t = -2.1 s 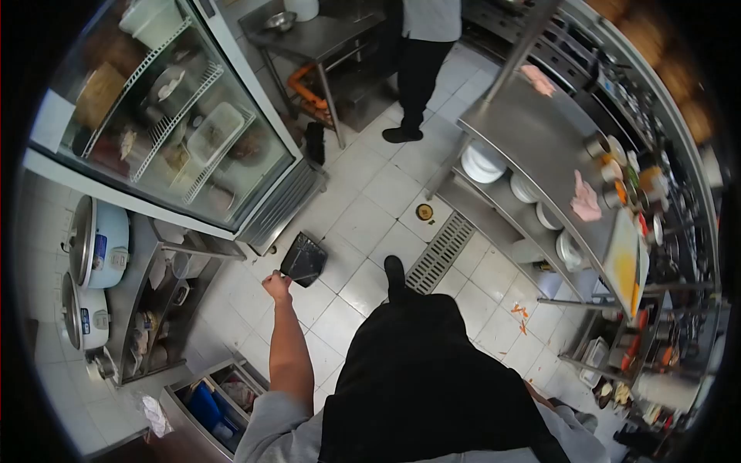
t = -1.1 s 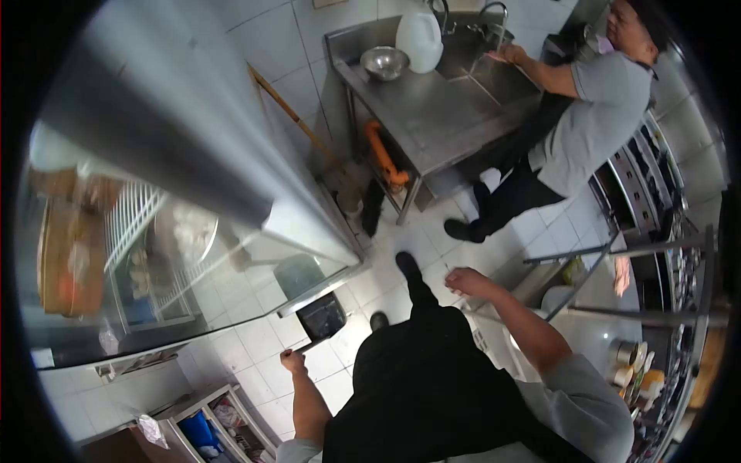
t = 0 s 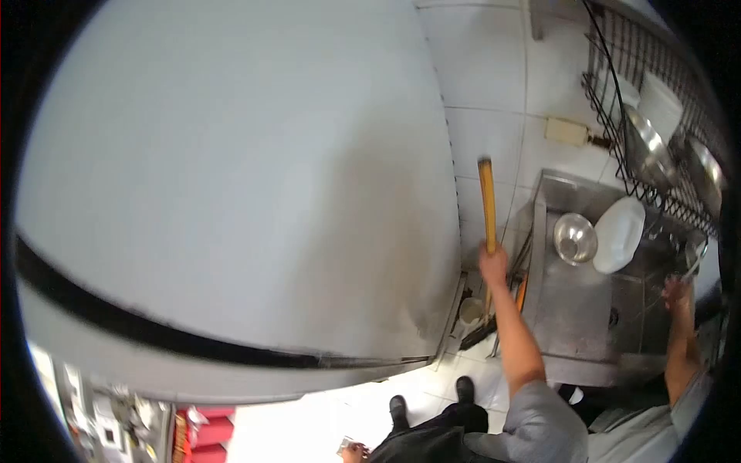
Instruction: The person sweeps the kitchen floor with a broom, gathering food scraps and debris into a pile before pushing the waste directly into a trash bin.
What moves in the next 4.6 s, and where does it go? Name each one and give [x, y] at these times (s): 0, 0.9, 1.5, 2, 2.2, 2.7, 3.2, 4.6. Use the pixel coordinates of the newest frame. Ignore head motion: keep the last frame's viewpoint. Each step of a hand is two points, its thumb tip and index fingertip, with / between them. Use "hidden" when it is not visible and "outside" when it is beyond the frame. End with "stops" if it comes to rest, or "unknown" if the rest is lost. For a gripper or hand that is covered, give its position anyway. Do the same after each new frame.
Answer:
wooden-handled broom with black bristles: [491, 252] [421, 386] [336, 435] [366, 444] [385, 451] [356, 458] outside [562, 402]
black long-handled dustpan: [346, 446] [370, 362] stops
left hand: [353, 436]/[354, 437] [378, 440]/[377, 438] outside outside outside outside outside [593, 462]/[586, 459]
right hand: [482, 241]/[485, 242] outside outside outside outside outside outside unknown

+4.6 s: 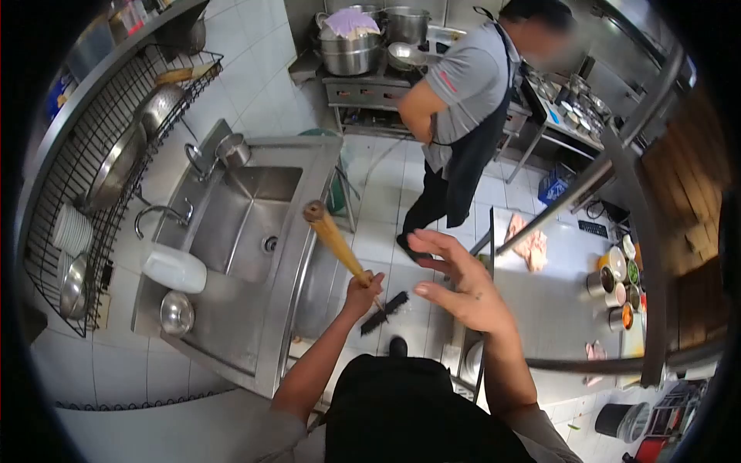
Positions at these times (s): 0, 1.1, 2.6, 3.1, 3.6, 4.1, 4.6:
wooden-handled broom with black bristles: [364, 281] [404, 123] [465, 131] [487, 156] [516, 152] [532, 145] [533, 158]
left hand: [383, 276]/[377, 289] [414, 151]/[411, 151] [461, 163]/[463, 162] [466, 204]/[469, 207] [500, 181]/[502, 181] [508, 182]/[508, 181] [503, 188]/[504, 188]
right hand: [415, 292]/[420, 238] [405, 114]/[417, 115] [465, 117]/[466, 121] [508, 103]/[512, 114] [512, 124]/[513, 126] [533, 90]/[535, 94] [535, 102]/[536, 103]

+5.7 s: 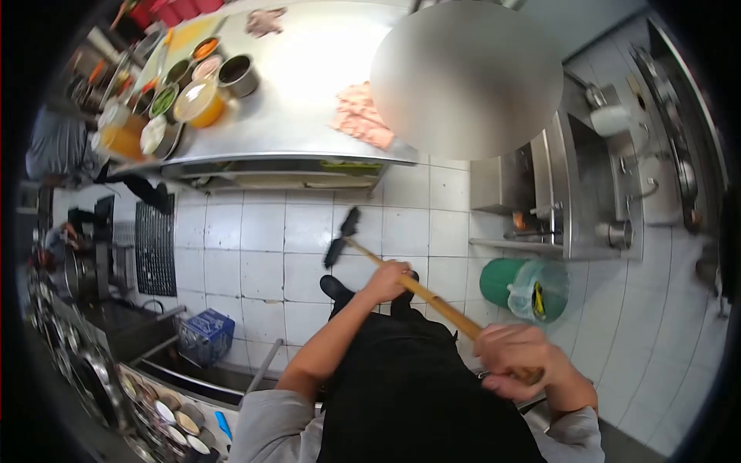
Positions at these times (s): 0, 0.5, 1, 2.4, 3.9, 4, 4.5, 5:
wooden-handled broom with black bristles: [402, 278] [504, 291] [534, 208] [533, 104] [484, 47] [485, 46] [487, 53] [544, 46]
left hand: [405, 281]/[402, 276] [492, 292]/[492, 288] [515, 229]/[504, 224] [508, 129]/[504, 129] [493, 51]/[489, 52] [494, 51]/[489, 52] [498, 58]/[490, 57] [543, 75]/[539, 78]
right hand: [479, 388]/[502, 377] [595, 358]/[591, 360] [621, 283]/[617, 287] [585, 111]/[588, 111] [618, 239]/[617, 241] [618, 235]/[618, 240] [616, 158]/[611, 160] [582, 27]/[585, 35]

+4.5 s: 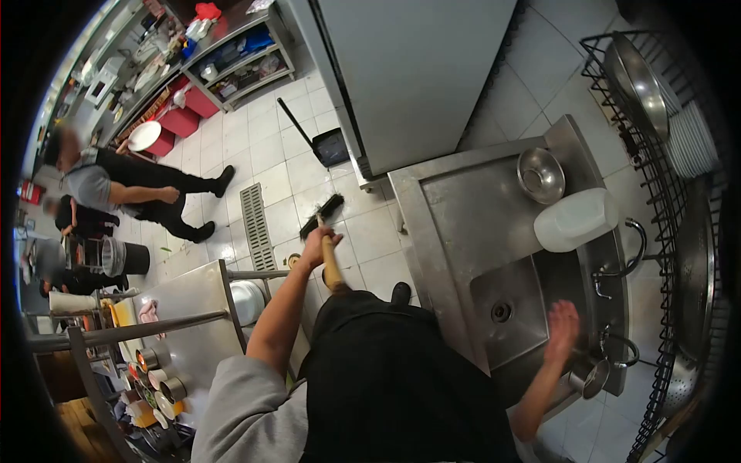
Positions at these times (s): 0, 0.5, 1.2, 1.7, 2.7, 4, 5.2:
wooden-handled broom with black bristles: [325, 242] [352, 255] [280, 189] [259, 161] [203, 113] [194, 82] [152, 110]
left hand: [343, 236]/[334, 240] [400, 262]/[396, 266] [334, 206]/[332, 208] [292, 173]/[287, 179] [234, 116]/[232, 123] [221, 87]/[223, 85] [168, 110]/[168, 113]
right hand: [570, 321]/[569, 306] [326, 292]/[355, 294] [222, 153]/[246, 160] [256, 160]/[259, 159] [192, 69]/[195, 71] [179, 41]/[184, 41] [147, 71]/[151, 69]

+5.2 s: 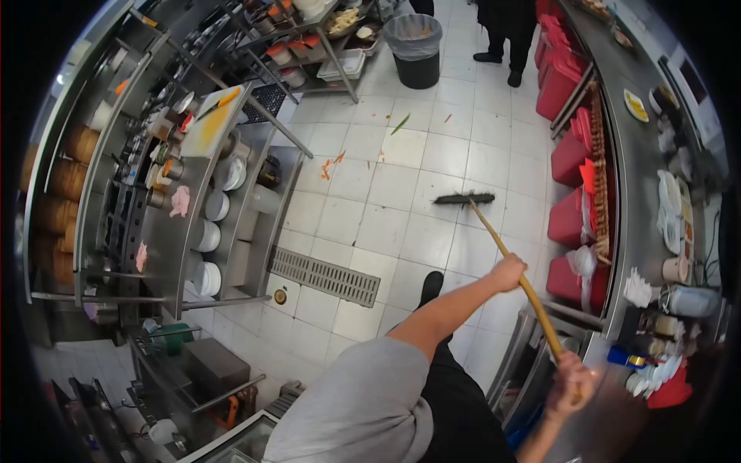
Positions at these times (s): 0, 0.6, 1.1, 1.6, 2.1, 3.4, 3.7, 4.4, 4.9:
wooden-handled broom with black bristles: [516, 272] [565, 249] [573, 174] [408, 218] [408, 109] [284, 149] [317, 82] [343, 69] [322, 35]
orange vegetable scraps: [331, 166] [331, 166] [331, 166] [331, 166] [331, 166] [331, 166] [269, 106] [320, 66] [405, 126]
left hand: [523, 282]/[519, 277] [550, 276]/[554, 272] [562, 197]/[550, 200] [416, 232]/[410, 239] [437, 125]/[433, 136] [308, 165]/[307, 169] [354, 93]/[353, 98] [375, 95]/[371, 97] [346, 54]/[343, 57]
right hand: [573, 376]/[569, 384] [638, 299]/[632, 316] [677, 210]/[672, 226] [475, 164]/[492, 165] [458, 43]/[459, 28] [301, 95]/[307, 87] [307, 24]/[314, 13] [347, 18]/[355, 8] outside

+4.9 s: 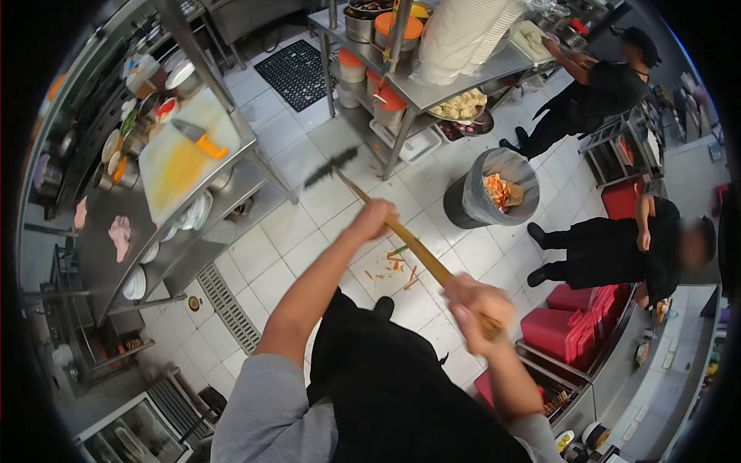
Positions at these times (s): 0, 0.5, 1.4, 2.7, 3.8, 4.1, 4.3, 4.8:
wooden-handled broom with black bristles: [384, 218] [384, 216] [360, 171] [361, 171] [434, 175] [432, 203] [429, 219] [373, 180]
left hand: [398, 223]/[391, 222] [403, 248]/[391, 249] [386, 224]/[374, 223] [364, 199]/[363, 194] [432, 200]/[429, 197] [430, 230]/[428, 226] [426, 251]/[428, 248] [372, 216]/[371, 211]
right hand: [456, 305]/[471, 318] [470, 250]/[482, 282] [501, 236]/[490, 313] [375, 208]/[376, 224] [423, 222]/[426, 237] [446, 247]/[448, 267] [442, 261]/[447, 288] [371, 236]/[389, 276]

